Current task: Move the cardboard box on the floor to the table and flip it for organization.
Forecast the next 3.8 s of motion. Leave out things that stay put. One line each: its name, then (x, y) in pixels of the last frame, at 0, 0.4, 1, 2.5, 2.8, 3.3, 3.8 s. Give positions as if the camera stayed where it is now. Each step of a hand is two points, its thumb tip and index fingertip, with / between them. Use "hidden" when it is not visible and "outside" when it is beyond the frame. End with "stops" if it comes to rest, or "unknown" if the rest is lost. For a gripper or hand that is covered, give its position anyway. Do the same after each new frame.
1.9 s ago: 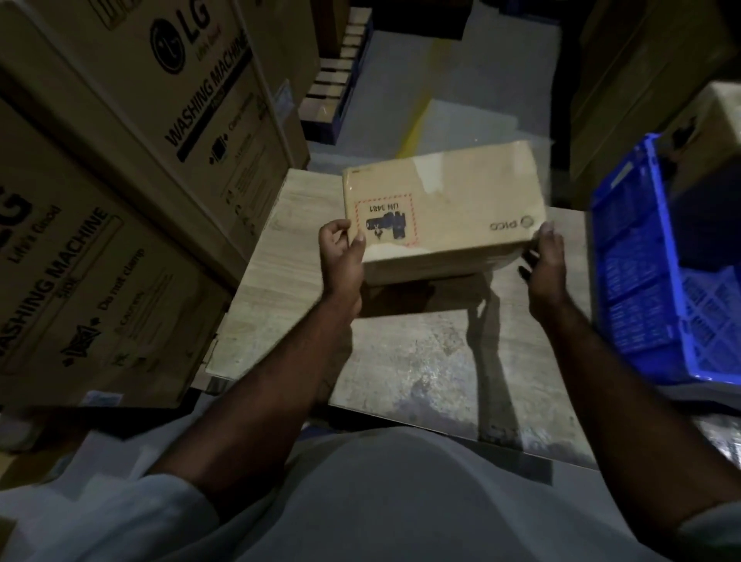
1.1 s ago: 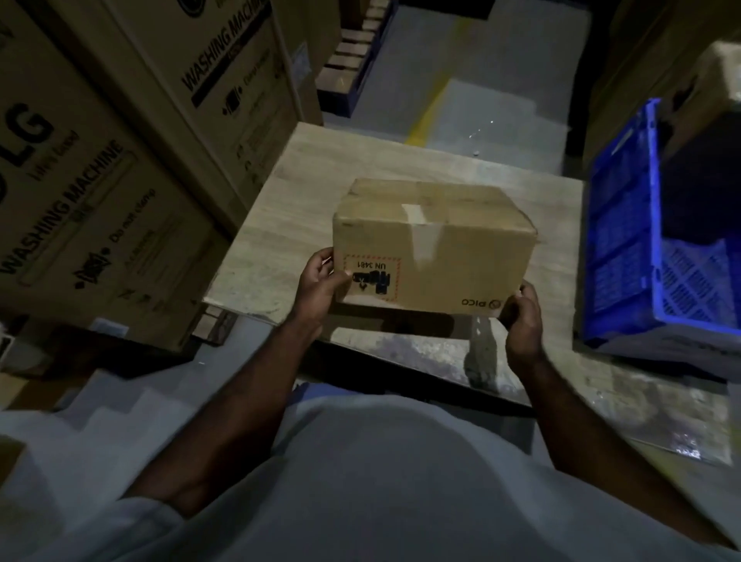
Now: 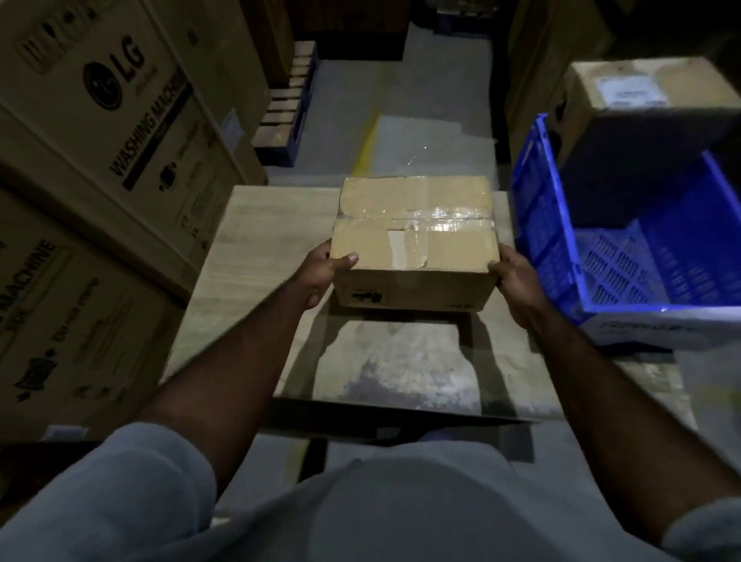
brown cardboard box with clear tape and a small torn strip: (415, 241) (434, 209) (458, 192) (459, 187) (459, 187) (459, 187) hidden
left hand: (355, 261)/(352, 248) (395, 213)/(388, 204) (415, 194)/(408, 182) (431, 283)/(420, 246) (416, 322)/(403, 285) (320, 464)/(298, 439) outside
right hand: (489, 266)/(477, 246) (508, 215)/(502, 198) (494, 220)/(479, 186) (449, 285)/(455, 258) (453, 327)/(462, 299) (373, 462)/(369, 421) (301, 547)/(287, 505)

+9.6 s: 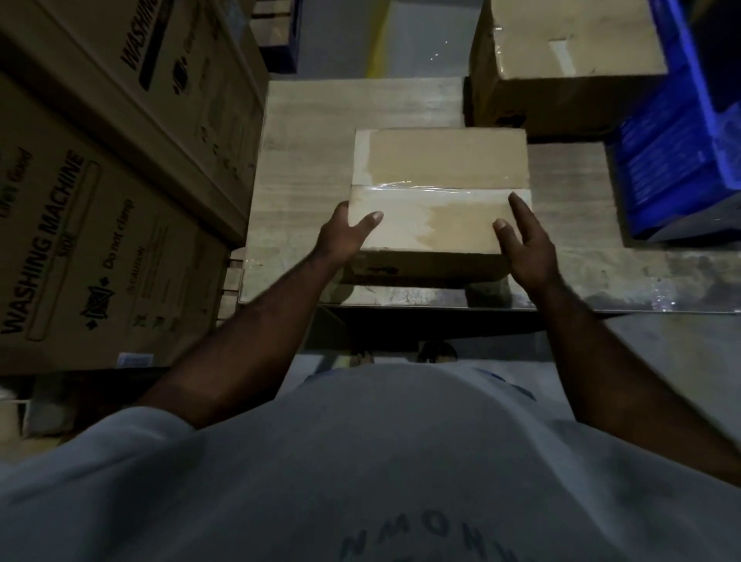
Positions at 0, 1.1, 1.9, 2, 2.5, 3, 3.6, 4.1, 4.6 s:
cardboard box with large white peeled patches: (438, 203) (441, 194) (453, 188) (453, 191) (457, 190) (455, 191) (458, 183) (451, 195) (442, 179)
left hand: (382, 211)/(362, 212) (388, 239)/(367, 236) (362, 167)/(345, 160) (362, 170)/(345, 165) (382, 207)/(355, 189) (386, 242)/(369, 228) (380, 195)/(366, 196) (391, 180)/(346, 172) (384, 194)/(357, 194)
right hand: (497, 223)/(511, 198) (497, 248)/(518, 196) (532, 135)/(552, 109) (533, 137)/(552, 111) (592, 157)/(585, 154) (535, 227)/(529, 226) (538, 199)/(536, 196) (535, 178)/(532, 181) (520, 191)/(514, 188)

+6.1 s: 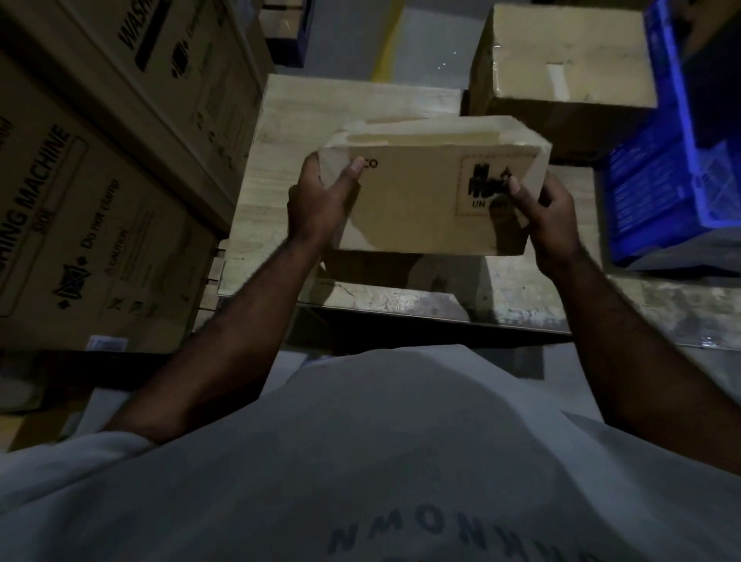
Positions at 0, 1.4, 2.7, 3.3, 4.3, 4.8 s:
cardboard box with large white peeled patches: (433, 188) (433, 181) (498, 157) (467, 112) (475, 150) (520, 142)
left hand: (359, 158)/(338, 157) (383, 196)/(343, 141) (449, 149)/(395, 158) (424, 97)/(374, 65) (424, 106)/(421, 112) (450, 172)/(415, 178)
right hand: (508, 186)/(511, 177) (491, 171)/(496, 168) (501, 125)/(533, 86) (562, 90)/(546, 73) (466, 113)/(489, 78) (537, 102)/(561, 65)

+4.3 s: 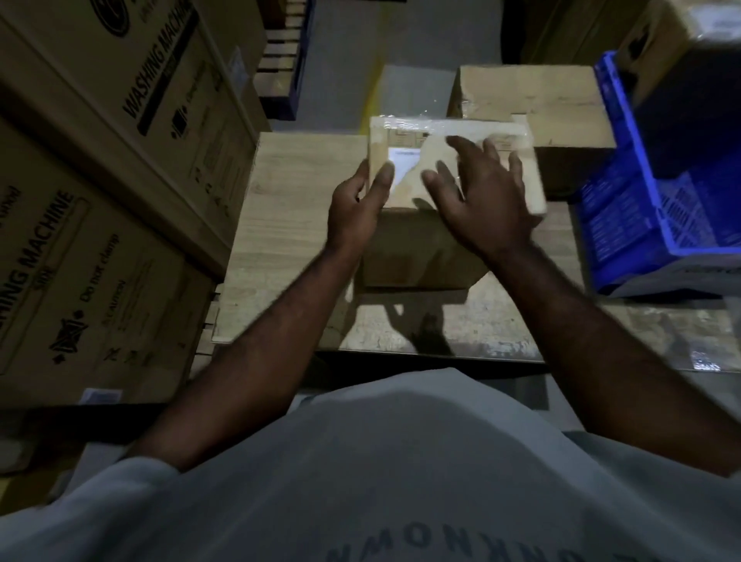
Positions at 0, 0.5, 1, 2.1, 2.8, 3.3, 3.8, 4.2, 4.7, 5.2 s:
cardboard box with large white peeled patches: (445, 199) (486, 190) (491, 188) (397, 171) (457, 186) (456, 195) (417, 188) (383, 234) (368, 257) (422, 217)
left hand: (394, 165)/(394, 168) (425, 218)/(396, 223) (429, 232)/(410, 239) (436, 225)/(436, 147) (448, 245)/(471, 185) (443, 261)/(459, 207) (382, 203)/(375, 178) (342, 135)/(309, 171) (355, 154)/(299, 177) (373, 205)/(354, 191)
right hand: (432, 169)/(452, 137) (495, 157)/(514, 124) (570, 151)/(582, 118) (485, 191)/(467, 203) (525, 174)/(521, 164) (513, 190)/(540, 138) (473, 163)/(499, 106) (422, 180)/(402, 171) (424, 230)/(427, 234) (478, 207)/(498, 179)

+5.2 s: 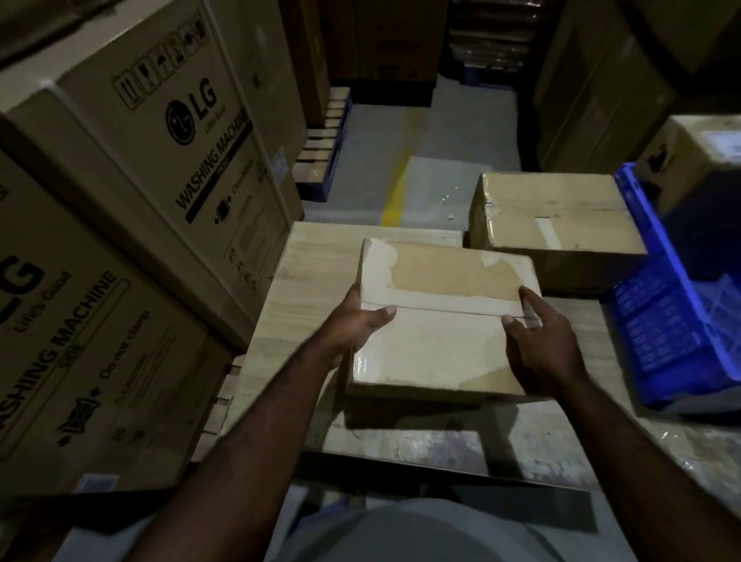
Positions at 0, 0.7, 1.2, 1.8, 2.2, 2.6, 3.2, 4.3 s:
cardboard box with large white peeled patches: (447, 320) (437, 340) (438, 342) (438, 342) (438, 342) (438, 342) (433, 341) (442, 299)
left hand: (398, 312)/(379, 291) (414, 368)/(392, 325) (411, 374)/(395, 331) (422, 375)/(393, 331) (423, 361)/(403, 318) (420, 361)/(401, 321) (396, 334)/(376, 303) (391, 313)/(339, 259)
right hand: (506, 314)/(526, 287) (472, 369)/(483, 344) (466, 383)/(487, 350) (460, 403)/(486, 339) (456, 378)/(481, 323) (458, 376)/(482, 327) (482, 323)/(495, 298) (517, 313)/(530, 287)

